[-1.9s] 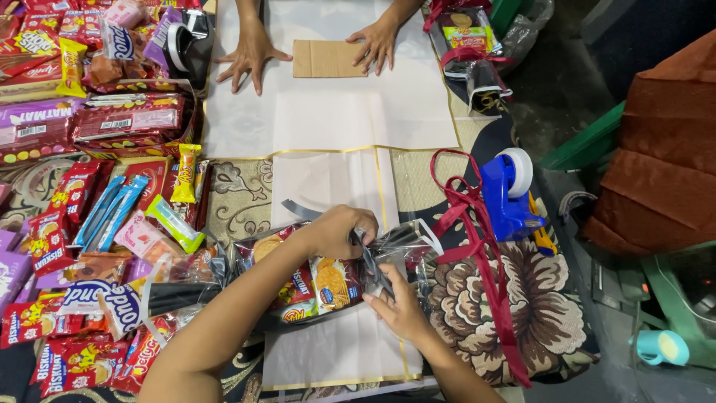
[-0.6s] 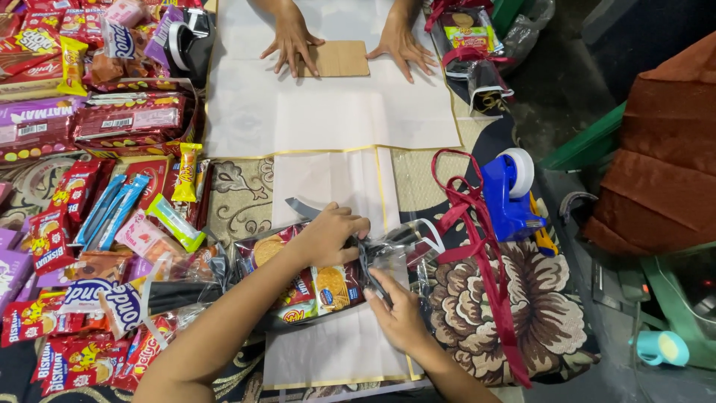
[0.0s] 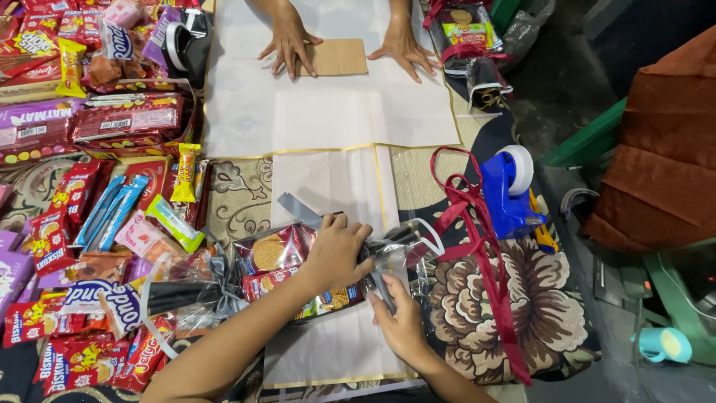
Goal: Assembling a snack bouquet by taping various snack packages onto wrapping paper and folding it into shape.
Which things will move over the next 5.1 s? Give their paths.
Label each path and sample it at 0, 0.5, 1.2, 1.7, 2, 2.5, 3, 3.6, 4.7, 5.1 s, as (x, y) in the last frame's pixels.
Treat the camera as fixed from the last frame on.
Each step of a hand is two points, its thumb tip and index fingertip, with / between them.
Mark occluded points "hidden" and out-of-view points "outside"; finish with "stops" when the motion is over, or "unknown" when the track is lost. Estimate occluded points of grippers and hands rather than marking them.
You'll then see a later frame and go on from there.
grey satin ribbon: (373, 270) (369, 290) (367, 295) (367, 298) stops
left hand: (377, 260)/(363, 238) (376, 279)/(364, 239) (369, 291)/(365, 240) (369, 294)/(364, 243) (369, 296)/(365, 242) (362, 299)/(367, 238) (363, 301)/(367, 235) (365, 300)/(367, 237) stops
right hand: (372, 298)/(374, 281) (414, 294)/(402, 293) (430, 254)/(428, 260) (429, 264)/(428, 257) (437, 269)/(437, 238) (427, 230)/(427, 235) (416, 228)/(412, 223) (403, 228)/(398, 214) (405, 240)/(396, 232) (408, 225)/(402, 228)

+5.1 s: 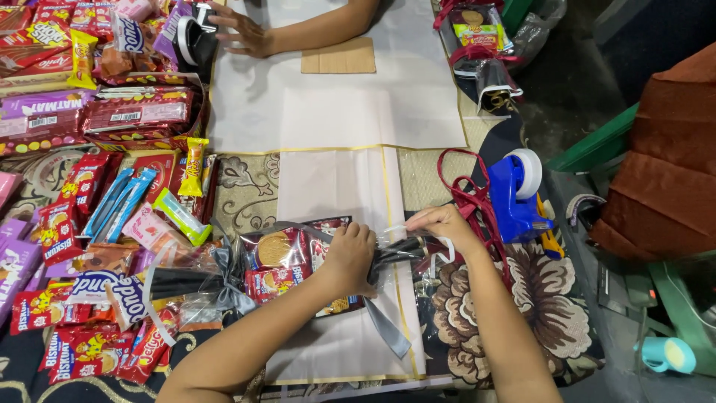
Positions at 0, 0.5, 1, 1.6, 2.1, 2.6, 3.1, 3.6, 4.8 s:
right hand: (414, 226)/(407, 229) (421, 223)/(413, 217) (410, 232)/(408, 213) (437, 226)/(432, 238) (430, 256)/(430, 253) (426, 283)/(430, 261) (427, 246)/(428, 247) (426, 289)/(426, 254) (370, 317)/(386, 287)

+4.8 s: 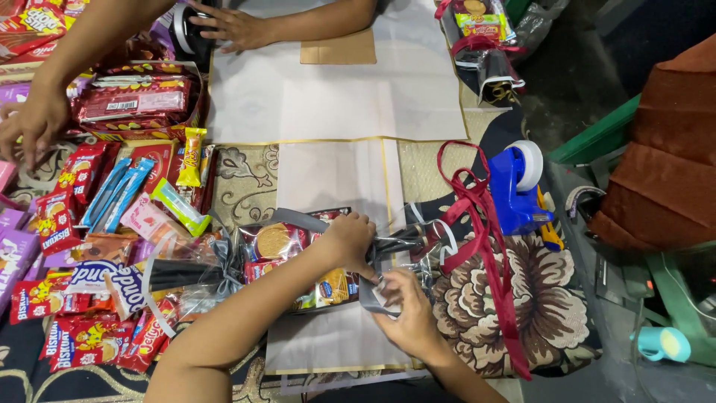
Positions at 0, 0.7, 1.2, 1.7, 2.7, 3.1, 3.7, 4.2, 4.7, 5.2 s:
grey satin ribbon: (368, 282) (372, 264) stops
left hand: (377, 285)/(365, 233) (363, 258)/(366, 238) (366, 234)/(372, 232) (367, 226)/(365, 226) (370, 229)/(358, 229) (372, 227)/(360, 228) (375, 225)/(385, 230) (375, 224)/(384, 232) (376, 228)/(383, 223) (372, 228)/(381, 222)
right hand: (370, 307)/(386, 277) (376, 296)/(382, 287) (374, 296)/(383, 280) (376, 291)/(384, 273) (371, 296)/(378, 266) (371, 295)/(370, 292) (371, 296)/(374, 275) (370, 297)/(366, 297) (370, 304)/(372, 305) (373, 301)/(375, 283)

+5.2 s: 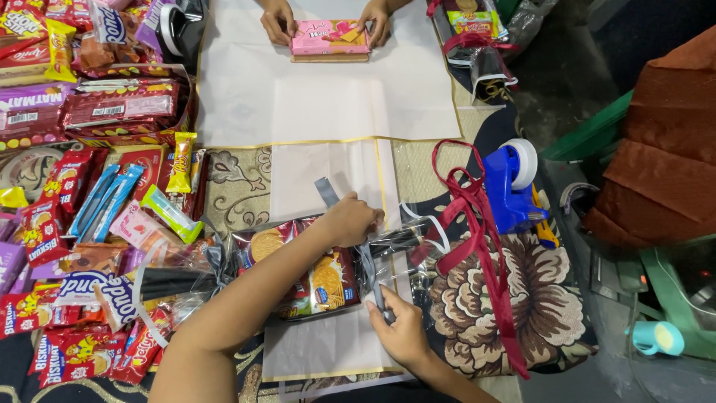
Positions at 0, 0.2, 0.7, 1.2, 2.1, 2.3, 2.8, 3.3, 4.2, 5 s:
grey satin ribbon: (367, 264) (366, 263) (365, 261) (363, 258) (364, 257) (363, 254) (358, 253) (359, 255) (362, 258) (362, 260)
left hand: (367, 231)/(375, 225) (368, 232)/(372, 227) (371, 234)/(362, 232) (352, 247)/(358, 241) (359, 235)/(361, 234) (360, 226)/(358, 227) (348, 197)/(345, 201) (345, 189)/(342, 197) (351, 210)/(359, 211) (357, 231)/(361, 239)
right hand: (369, 306)/(371, 287) (368, 302)/(366, 296) (366, 304)/(361, 304) (366, 304)/(361, 306) (375, 298)/(363, 299) (372, 304)/(360, 284) (381, 319)/(369, 291) (387, 334)/(369, 315) (364, 365)/(363, 348) (373, 289)/(378, 300)

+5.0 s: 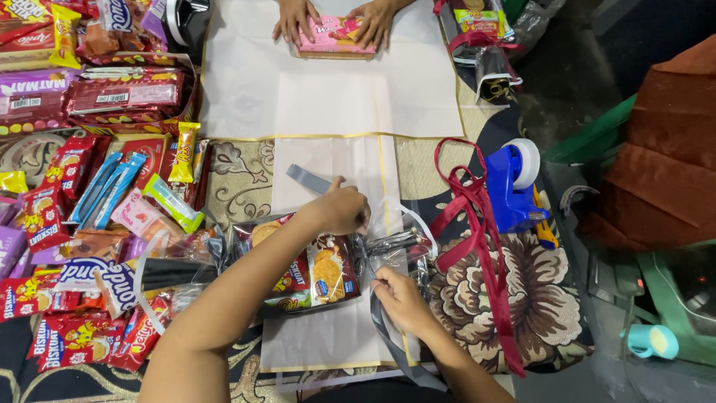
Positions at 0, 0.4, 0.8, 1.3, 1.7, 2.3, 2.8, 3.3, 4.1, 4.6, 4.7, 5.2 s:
grey satin ribbon: (364, 254) (364, 255) (372, 273) (378, 290) (373, 292) (372, 294) (372, 292) (373, 293) stops
left hand: (359, 226)/(363, 234) (366, 223)/(370, 225) (374, 238)/(368, 229) (374, 281)/(381, 235) (377, 270)/(380, 231) (374, 268)/(378, 234) (374, 269)/(380, 235) (375, 267)/(381, 236) (371, 258)/(381, 244) (373, 258)/(387, 242) (374, 260)/(386, 243) (397, 271)/(395, 247)
right hand: (373, 283)/(378, 294) (371, 291)/(379, 302) (420, 278)/(429, 291) (424, 261)/(423, 255) (418, 261)/(417, 264) (409, 273)/(406, 271) (413, 286)/(424, 257) (411, 229)/(410, 210) (413, 230)/(417, 214) (423, 252)/(429, 218) (429, 252)/(434, 223) (418, 265)/(422, 250)

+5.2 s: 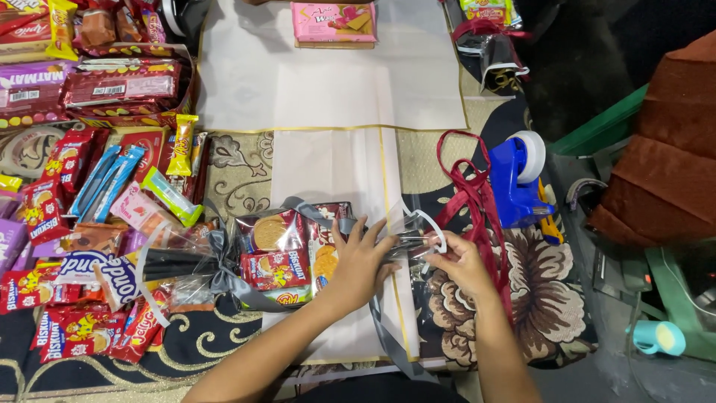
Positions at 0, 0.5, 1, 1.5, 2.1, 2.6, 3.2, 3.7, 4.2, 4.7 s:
grey satin ribbon: (374, 293) (375, 296) (376, 295) (376, 296) (376, 287) (372, 255) (370, 249) stops
left hand: (398, 266)/(396, 242) (405, 255)/(402, 246) (402, 248)/(396, 248) (402, 247)/(396, 248) (391, 260)/(384, 249) (362, 219)/(362, 212) (375, 231)/(371, 226) (372, 221)/(377, 229) (367, 211)/(374, 218) (357, 208)/(371, 215)
right hand: (420, 260)/(424, 245) (422, 236)/(424, 236) (429, 233)/(428, 230) (427, 241)/(429, 231) (420, 267)/(428, 242) (434, 255)/(475, 235) (379, 276)/(381, 256) (383, 273)/(378, 256) (380, 280)/(377, 260) (379, 282)/(382, 257)

